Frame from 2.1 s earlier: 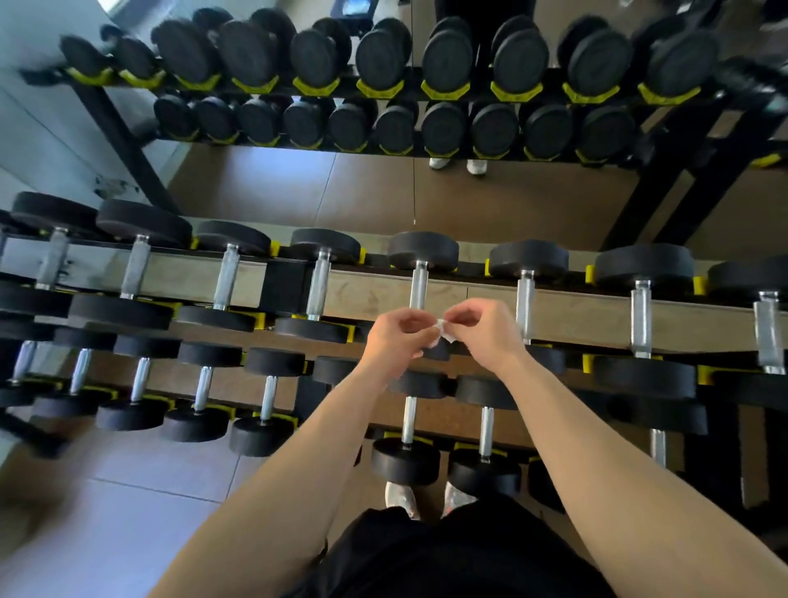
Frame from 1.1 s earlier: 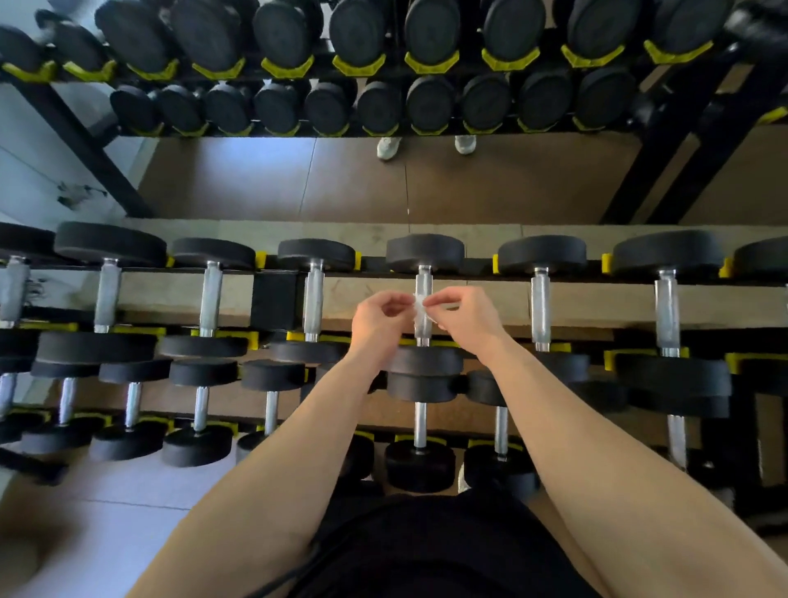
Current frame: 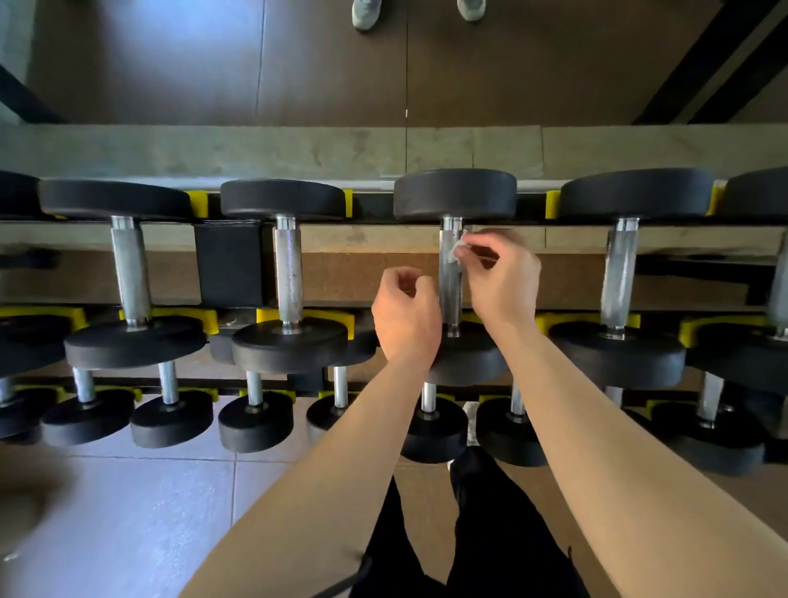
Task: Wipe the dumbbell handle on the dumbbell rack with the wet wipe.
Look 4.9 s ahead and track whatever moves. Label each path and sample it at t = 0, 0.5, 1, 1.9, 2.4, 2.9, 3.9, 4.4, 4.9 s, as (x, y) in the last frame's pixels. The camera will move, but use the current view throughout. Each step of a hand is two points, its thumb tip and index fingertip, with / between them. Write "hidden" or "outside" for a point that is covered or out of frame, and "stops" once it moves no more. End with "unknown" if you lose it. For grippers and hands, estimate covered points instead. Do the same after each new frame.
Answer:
white wet wipe: (461, 243) (455, 255) (455, 271) (460, 284) (450, 312) (450, 317) (463, 292) (456, 307) (459, 318)
left hand: (420, 279)/(421, 272) (416, 280)/(419, 276) (413, 280)/(418, 275) (414, 279)/(420, 276) (414, 279)/(420, 278) (414, 280)/(422, 280) (413, 280)/(420, 279) (413, 281)/(421, 282) (453, 306)/(457, 296)
right hand: (461, 248)/(464, 239) (461, 249)/(462, 245) (459, 265)/(461, 263) (457, 279)/(462, 279) (450, 305)/(456, 305) (451, 309)/(457, 307) (464, 283)/(464, 280) (459, 297)/(462, 297) (465, 310)/(462, 298)

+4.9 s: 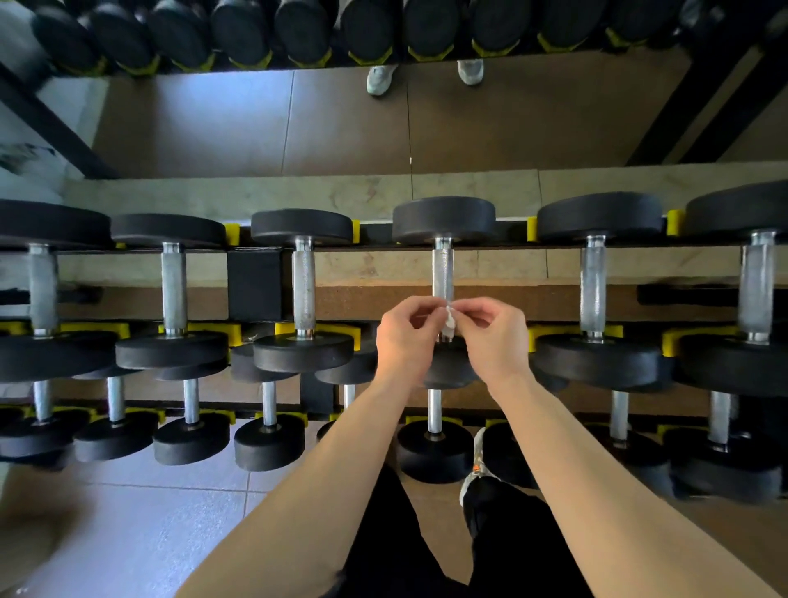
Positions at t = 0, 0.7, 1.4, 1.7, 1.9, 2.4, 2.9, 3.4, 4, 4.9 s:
white wet wipe: (448, 321) (436, 262) (435, 286) (437, 263) (439, 285) (439, 289) (439, 312) (443, 280) (443, 297) (442, 323)
left hand: (442, 310)/(446, 301) (432, 259)/(426, 254) (431, 275)/(430, 274) (433, 254)/(428, 251) (438, 278)/(435, 275) (435, 280)/(433, 279) (438, 304)/(433, 303) (443, 276)/(441, 271) (449, 306)/(447, 300) (447, 312)/(439, 308)
right hand: (453, 313)/(450, 303) (476, 315)/(460, 319) (475, 318)/(460, 327) stops

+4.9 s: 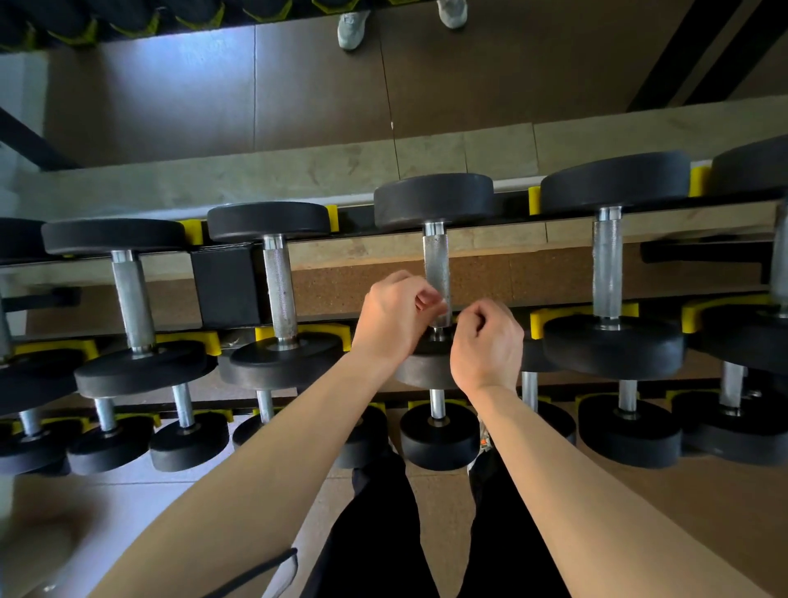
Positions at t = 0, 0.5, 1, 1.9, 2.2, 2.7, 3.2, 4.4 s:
white wet wipe: (438, 319) (430, 255) (429, 245) (433, 287) (448, 256) (436, 246) (438, 242) (435, 306)
left hand: (443, 307)/(434, 302) (429, 242)/(423, 236) (423, 232)/(417, 230) (433, 282)/(433, 273) (408, 266)/(409, 255) (400, 280)/(401, 270) (402, 281)/(405, 273) (431, 311)/(435, 300)
right hand: (474, 311)/(461, 327) (475, 311)/(461, 326) (475, 312)/(460, 327) (437, 277)/(434, 261) (448, 251)/(458, 240) (437, 244)/(440, 240) (444, 240)/(445, 236) (435, 304)/(436, 303)

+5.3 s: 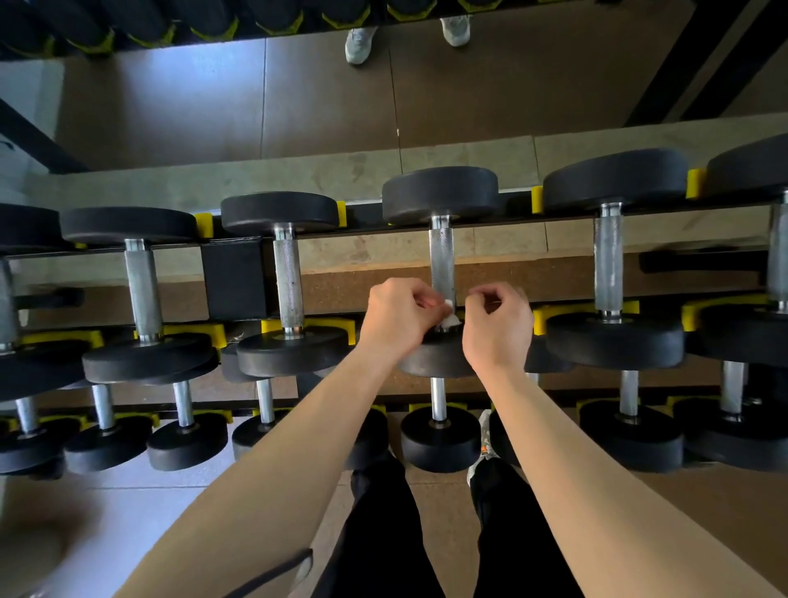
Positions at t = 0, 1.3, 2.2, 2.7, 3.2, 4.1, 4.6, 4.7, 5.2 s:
white wet wipe: (448, 318) (451, 293) (451, 281) (451, 305) (442, 297) (249, 320) (272, 272) (273, 274) (276, 246)
left hand: (447, 304)/(439, 300) (445, 296)/(446, 290) (412, 286)/(416, 280) (409, 286)/(413, 278) (401, 293)/(405, 283) (240, 313)/(237, 303) (266, 272)/(267, 263) (268, 272)/(274, 269) (271, 243)/(269, 235)
right hand: (475, 295)/(470, 291) (450, 301)/(449, 284) (449, 278)/(456, 273) (448, 297)/(453, 296) (444, 297)/(446, 295) (305, 315)/(299, 304) (324, 293)/(319, 290) (324, 294)/(316, 294) (328, 298)/(316, 294)

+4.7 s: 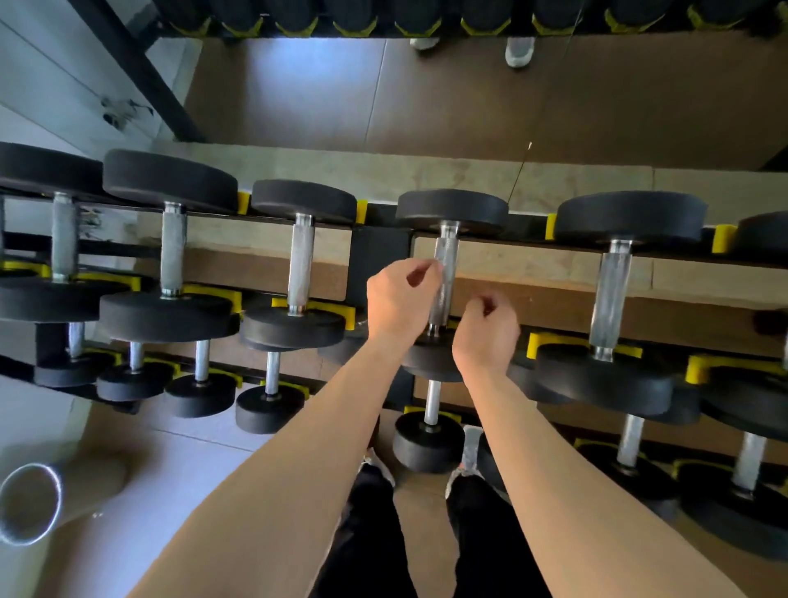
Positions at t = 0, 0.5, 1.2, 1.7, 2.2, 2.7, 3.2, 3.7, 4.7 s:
white wet wipe: (436, 270) (439, 242) (445, 260) (447, 261) (442, 271) (433, 274) (432, 288) (442, 298) (431, 289)
left hand: (434, 267)/(436, 265) (436, 238)/(435, 231) (442, 258)/(442, 253) (443, 260)/(442, 253) (438, 263)/(441, 261) (431, 270)/(433, 269) (432, 281)/(431, 279) (441, 291)/(440, 285) (398, 280)/(408, 274)
right hand: (479, 299)/(468, 296) (482, 303)/(468, 297) (479, 303)/(466, 299) (478, 302)/(465, 299) (479, 303)/(466, 299) (478, 303)/(465, 300) (479, 303)/(464, 300) (455, 292)/(449, 286) (436, 290)/(432, 281)

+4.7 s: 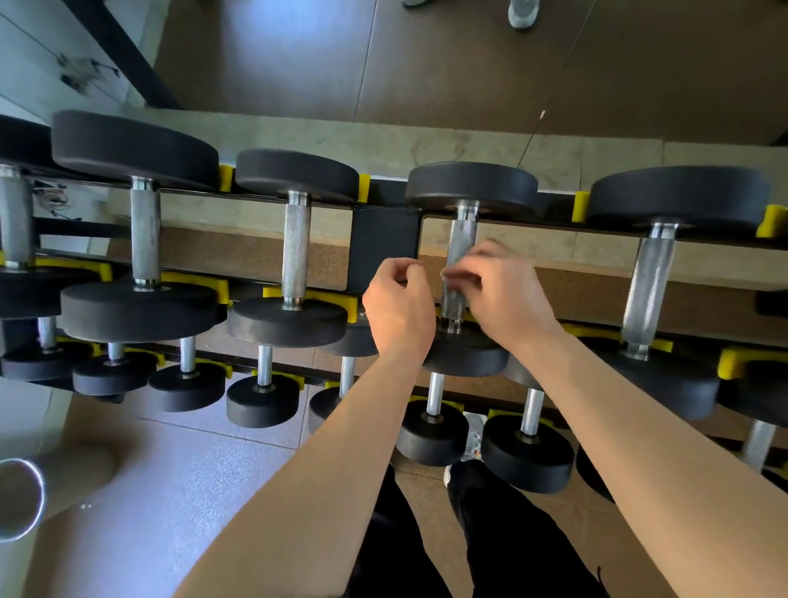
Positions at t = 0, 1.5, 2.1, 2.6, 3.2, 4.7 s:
white wet wipe: (447, 279) (471, 276) (468, 263) (459, 279) (471, 260) (466, 283)
right hand: (453, 281)/(448, 270) (470, 287)/(474, 267) (470, 263)/(472, 258) (461, 272)/(466, 267) (472, 256)/(475, 253) (468, 277)/(469, 277)

